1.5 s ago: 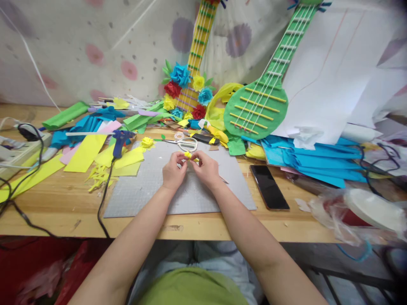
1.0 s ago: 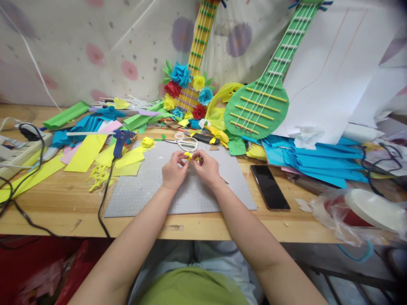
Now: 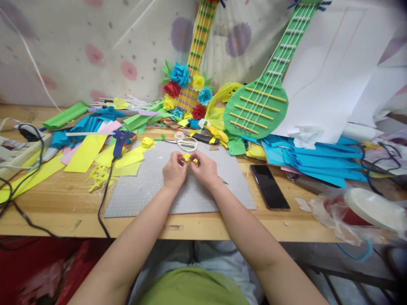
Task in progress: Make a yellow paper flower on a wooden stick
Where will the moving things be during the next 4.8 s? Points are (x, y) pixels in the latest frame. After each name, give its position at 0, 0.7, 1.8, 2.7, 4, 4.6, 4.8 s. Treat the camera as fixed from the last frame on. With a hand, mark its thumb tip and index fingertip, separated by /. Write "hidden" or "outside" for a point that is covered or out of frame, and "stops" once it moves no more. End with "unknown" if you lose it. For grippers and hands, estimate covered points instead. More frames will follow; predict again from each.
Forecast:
right hand: (192, 162)/(190, 160) (198, 158)/(198, 155) (194, 157)/(192, 156) (196, 153)/(200, 150) (197, 155)/(201, 148) stops

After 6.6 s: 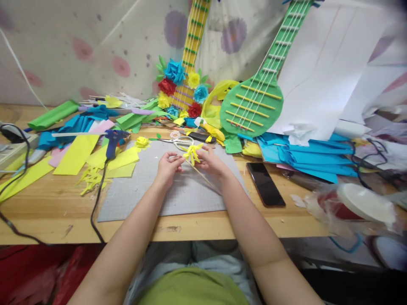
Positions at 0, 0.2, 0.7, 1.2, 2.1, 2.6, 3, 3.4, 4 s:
yellow paper flower: (193, 153) (194, 153) (194, 151) (193, 151) (185, 148) (179, 147) stops
thin wooden stick: (202, 176) (204, 178) (211, 181) (211, 181) (209, 168) (196, 167) stops
left hand: (187, 158)/(176, 155) (186, 158)/(176, 156) (187, 158)/(178, 157) (188, 158)/(179, 158) (181, 156)/(171, 157) (175, 153)/(170, 154) (174, 154)/(170, 156) (174, 153)/(170, 154) (173, 153)/(163, 155)
right hand: (196, 151)/(199, 148) (196, 165)/(193, 152) (189, 159)/(191, 151) (190, 157)/(196, 148) (195, 160)/(193, 156) (193, 168)/(197, 169) (192, 167)/(194, 171) stops

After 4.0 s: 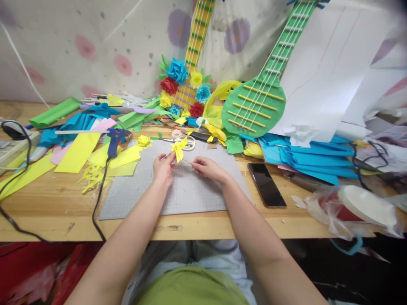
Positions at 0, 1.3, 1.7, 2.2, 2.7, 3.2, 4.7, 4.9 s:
left hand: (175, 153)/(164, 154) (175, 153)/(172, 154) (173, 154)/(173, 153) (171, 155)/(172, 155) (173, 155)/(174, 153) (173, 157)/(172, 153) (164, 149)/(167, 152) (167, 151)/(167, 152)

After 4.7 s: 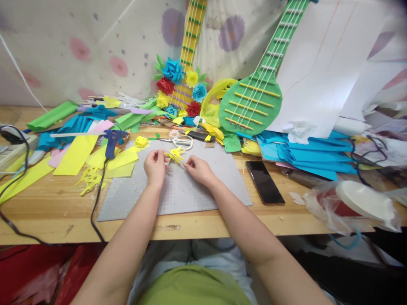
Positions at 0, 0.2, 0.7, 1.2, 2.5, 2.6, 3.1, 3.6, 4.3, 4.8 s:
yellow paper flower: (175, 155) (175, 155) (176, 154) (172, 151) (188, 151) (187, 150) (183, 149) (187, 153) (184, 155) (188, 157)
thin wooden stick: (191, 171) (191, 171) (195, 165) (189, 168) (197, 178) (199, 177) (200, 180) (192, 185) stops
left hand: (161, 149)/(164, 152) (164, 151)/(165, 152) (171, 154)/(167, 157) (169, 154)/(160, 153) (181, 156)/(170, 154) (181, 156)/(170, 155) (182, 157)/(175, 156) (185, 161)/(183, 159) stops
right hand: (184, 165)/(187, 167) (186, 164)/(188, 167) (195, 165)/(198, 167) (188, 168)/(191, 170) (184, 159)/(188, 149) (185, 161)/(188, 150) (184, 161)/(185, 150) (187, 158)/(189, 150) (193, 157)/(190, 149) (193, 157)/(192, 155)

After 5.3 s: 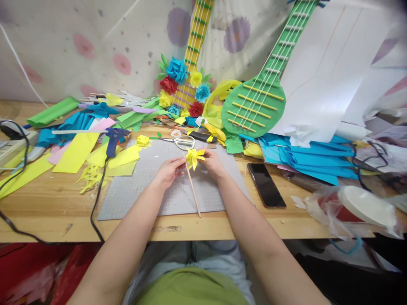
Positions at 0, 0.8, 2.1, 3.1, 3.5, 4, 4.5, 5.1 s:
yellow paper flower: (194, 158) (194, 157) (193, 151) (197, 149) (195, 150) (187, 144) stops
thin wooden stick: (193, 189) (193, 187) (191, 180) (191, 179) (194, 181) (195, 174) (193, 168) (193, 163)
left hand: (187, 159)/(188, 159) (187, 157)/(187, 157) (186, 149)/(184, 148) (189, 149)/(182, 148) (190, 150)/(184, 152) (183, 144)/(175, 151) (176, 143)/(174, 149) (181, 148)/(175, 147)
right hand: (195, 158)/(195, 156) (194, 158)/(193, 155) (191, 154)/(192, 151) (194, 153)/(195, 149) (193, 154)/(193, 150) (185, 162)/(188, 162) (183, 163)/(186, 167) (186, 156)/(187, 165)

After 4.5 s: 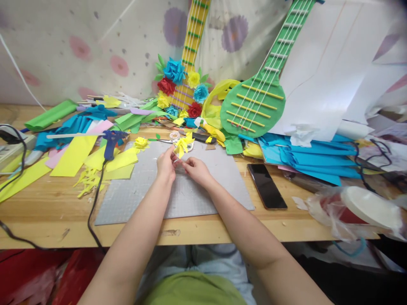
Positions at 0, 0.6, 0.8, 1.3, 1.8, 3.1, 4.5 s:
thin wooden stick: (192, 170) (192, 165) (193, 166) (192, 165) (193, 165) (196, 163) (199, 161)
left hand: (174, 145)/(172, 151) (180, 150)/(174, 149) (179, 150)/(170, 151) (180, 149)/(166, 156) (179, 151)/(169, 152) (179, 151)/(180, 152) (177, 154)/(179, 153)
right hand: (182, 164)/(184, 168) (185, 158)/(186, 167) (187, 157)/(187, 168) (187, 161)/(188, 166) (189, 159)/(188, 167) (189, 158)/(190, 164) (194, 157)/(194, 161)

